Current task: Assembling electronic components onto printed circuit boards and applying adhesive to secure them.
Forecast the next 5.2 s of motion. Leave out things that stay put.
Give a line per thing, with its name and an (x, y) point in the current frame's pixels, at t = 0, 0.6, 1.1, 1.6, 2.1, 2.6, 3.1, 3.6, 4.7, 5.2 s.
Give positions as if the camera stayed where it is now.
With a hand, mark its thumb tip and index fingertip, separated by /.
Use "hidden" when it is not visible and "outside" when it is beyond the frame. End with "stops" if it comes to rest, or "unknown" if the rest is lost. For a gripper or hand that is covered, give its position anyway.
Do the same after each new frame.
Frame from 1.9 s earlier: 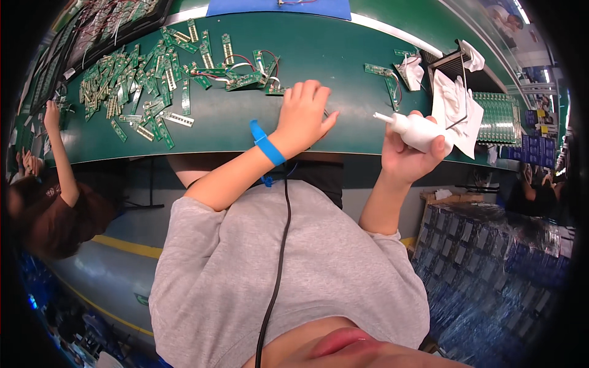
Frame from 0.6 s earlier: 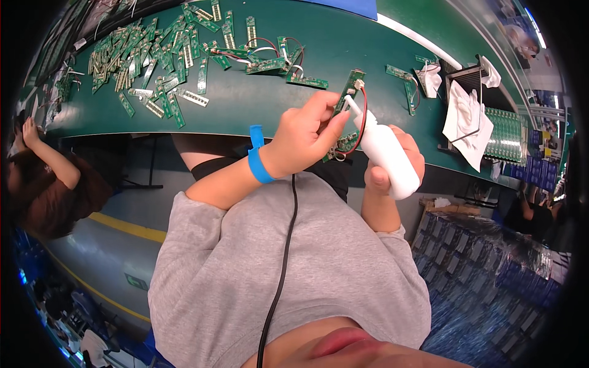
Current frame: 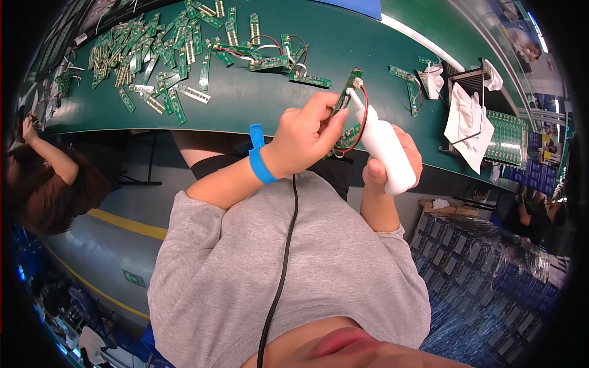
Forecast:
white glue bottle: (386, 150) (429, 146) (429, 151) (430, 153) (420, 149) (434, 158) (419, 135) (456, 163) (486, 166) (454, 144)
wired pair of green circuit boards: (350, 110) (338, 83) (319, 92) (323, 91) (322, 102) (332, 69) (356, 81) (326, 12) (390, 90) (385, 108)
left hand: (342, 113)/(339, 105) (332, 88)/(327, 75) (306, 104)/(304, 87) (314, 115)/(304, 106) (294, 102)/(292, 96) (304, 71)/(317, 57) (313, 82)/(326, 69) (277, 24)/(303, 4) (342, 56)/(372, 40) (341, 76)/(361, 62)
right hand: (361, 162)/(386, 139) (437, 158)/(422, 144) (435, 160)/(427, 147) (433, 160)/(431, 149) (417, 156)/(417, 146) (431, 165)/(434, 157) (417, 140)/(421, 144) (469, 187)/(457, 155) (500, 191)/(486, 134) (451, 148)/(450, 124)

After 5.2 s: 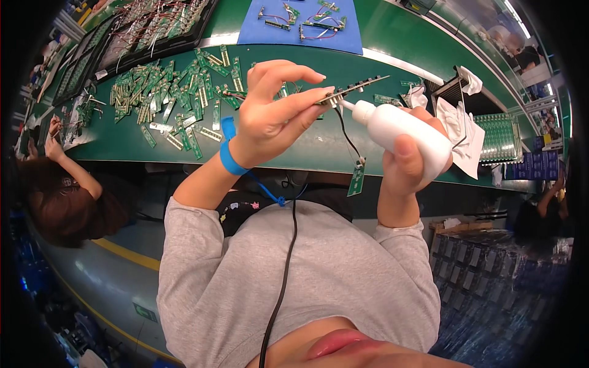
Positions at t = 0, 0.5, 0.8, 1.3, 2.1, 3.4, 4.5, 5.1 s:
white glue bottle: (404, 135) (390, 120) (387, 111) (380, 113) (420, 131) (451, 168) (411, 135) (368, 135)
wired pair of green circuit boards: (352, 124) (345, 117) (343, 116) (344, 113) (267, 26) (264, 30) (264, 30) hidden
wired pair of green circuit boards: (388, 99) (388, 99) (388, 99) (388, 99) (388, 99) (391, 111) (268, 137) (262, 174)
left hand: (317, 106)/(328, 93) (313, 105)/(323, 91) (312, 104)/(319, 90) (312, 104)/(319, 91) (246, 31)/(242, 29) (373, 102)/(374, 93) (302, 105)/(290, 93) (304, 95)/(297, 91)
right hand: (396, 136)/(401, 122) (373, 118)/(386, 114) (374, 105)/(385, 111) (363, 108)/(376, 110) (433, 127)/(425, 129) (461, 170)/(441, 175) (434, 135)/(412, 119) (374, 141)/(377, 128)

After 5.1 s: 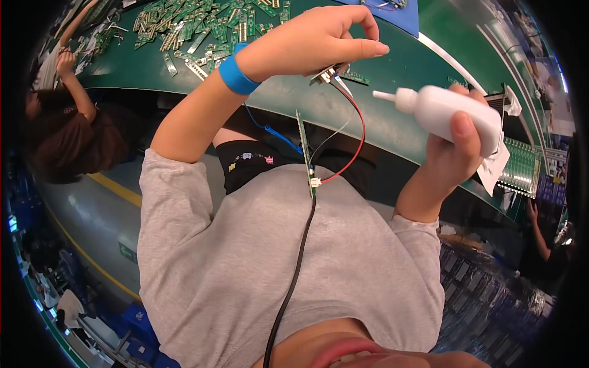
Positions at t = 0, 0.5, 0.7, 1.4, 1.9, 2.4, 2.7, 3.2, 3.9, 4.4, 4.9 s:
white glue bottle: (449, 114) (415, 98) (404, 93) (398, 86) (429, 91) (421, 92) (442, 81) (468, 100) (465, 139) (443, 148) (428, 140)
wired pair of green circuit boards: (322, 120) (332, 138) (331, 135) (334, 132) (335, 130) (335, 123) (346, 65) (377, 60) (382, 90) (376, 107) (371, 107)
left hand: (386, 50)/(373, 45) (398, 66)/(382, 59) (392, 67)/(375, 61) (382, 61)/(365, 60) (387, 83)/(381, 49) (381, 87)/(381, 65) (304, 47)/(313, 26) (346, 63)/(351, 42) (383, 31)/(388, 69) (390, 53)/(393, 92) (382, 50)/(388, 90)
right hand: (459, 121)/(455, 111) (409, 94)/(411, 79) (389, 90)/(393, 78) (379, 83)/(387, 74) (462, 79)/(427, 69) (451, 77)/(404, 67) (470, 81)/(436, 55) (487, 107)/(460, 72) (484, 160)/(468, 131) (424, 177)/(434, 138) (400, 159)/(414, 127)

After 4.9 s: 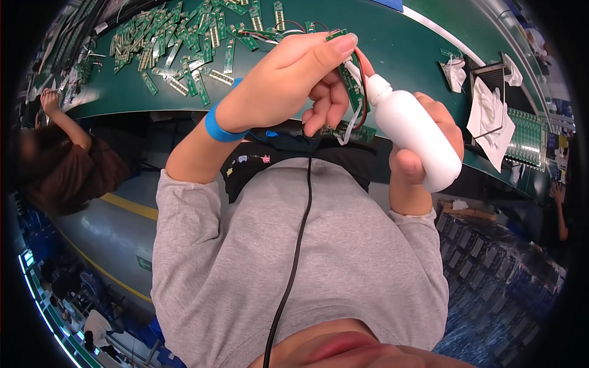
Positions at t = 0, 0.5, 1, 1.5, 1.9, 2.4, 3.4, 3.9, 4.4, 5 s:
white glue bottle: (414, 134) (405, 127) (459, 117) (459, 129) (454, 116) (450, 128) (438, 126) (424, 100) (388, 117) (382, 115)
wired pair of green circuit boards: (353, 97) (349, 96) (344, 39) outside outside hidden hidden hidden hidden hidden
wired pair of green circuit boards: hidden hidden hidden hidden (294, 48) (294, 48) (269, 42) (315, 77) (313, 100) (310, 102)
left hand: (345, 35)/(364, 79) (339, 36)/(358, 75) outside outside outside (297, 38)/(302, 24) (255, 20)/(249, 16) (267, 51)/(287, 43) (294, 78)/(314, 70) (294, 82)/(313, 73)
right hand: (380, 162)/(399, 119) (362, 144)/(392, 111) (460, 123)/(458, 108) (460, 128)/(457, 128) (465, 123)/(453, 120) (474, 142)/(444, 124) (465, 141)/(439, 113) (433, 119)/(425, 78) (378, 141)/(386, 97) (374, 137)/(380, 100)

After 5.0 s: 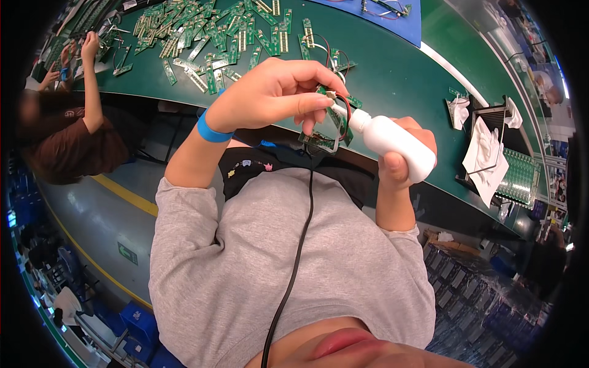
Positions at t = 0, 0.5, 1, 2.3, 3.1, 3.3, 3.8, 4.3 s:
white glue bottle: (394, 144) (393, 142) (422, 128) (453, 140) (409, 116) (404, 114) (442, 123) (461, 173)
wired pair of green circuit boards: (331, 122) (330, 123) (339, 113) (355, 104) (363, 123) (362, 122) (364, 92) (418, 27)
left hand: (323, 101)/(341, 97) (321, 105)/(337, 101) (324, 88)/(344, 52) (329, 77)/(345, 65) (344, 99)/(356, 87) (344, 102)/(352, 89) (345, 64)/(350, 57) (420, 8)/(418, 10)
right hand: (385, 162)/(393, 130) (380, 154)/(392, 133) (455, 124)/(418, 123) (468, 147)/(460, 126) (395, 104)/(404, 102) (387, 101)/(399, 101) (448, 118)/(443, 110) (469, 173)/(468, 168)

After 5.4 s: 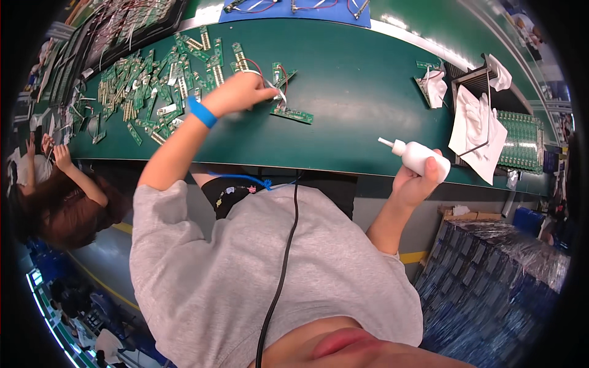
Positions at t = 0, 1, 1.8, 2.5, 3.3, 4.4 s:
white glue bottle: (421, 160) (412, 171) (345, 212) (326, 205) (403, 151) (347, 109)
wired pair of green circuit boards: (290, 105) (290, 105) (291, 146) (300, 150) (296, 134) (307, 157)
wired pair of green circuit boards: (260, 70) (257, 67) (249, 76) stops
left hand: (276, 93)/(256, 100) (236, 58)/(230, 58) (264, 149)/(251, 132) (277, 158)/(258, 146) (266, 147)/(256, 135) (281, 153)/(287, 154)
right hand: (435, 158)/(429, 157) (421, 177)/(422, 154) (307, 250)/(343, 191) (289, 224)/(326, 195) (430, 179)/(403, 125) (384, 96)/(324, 92)

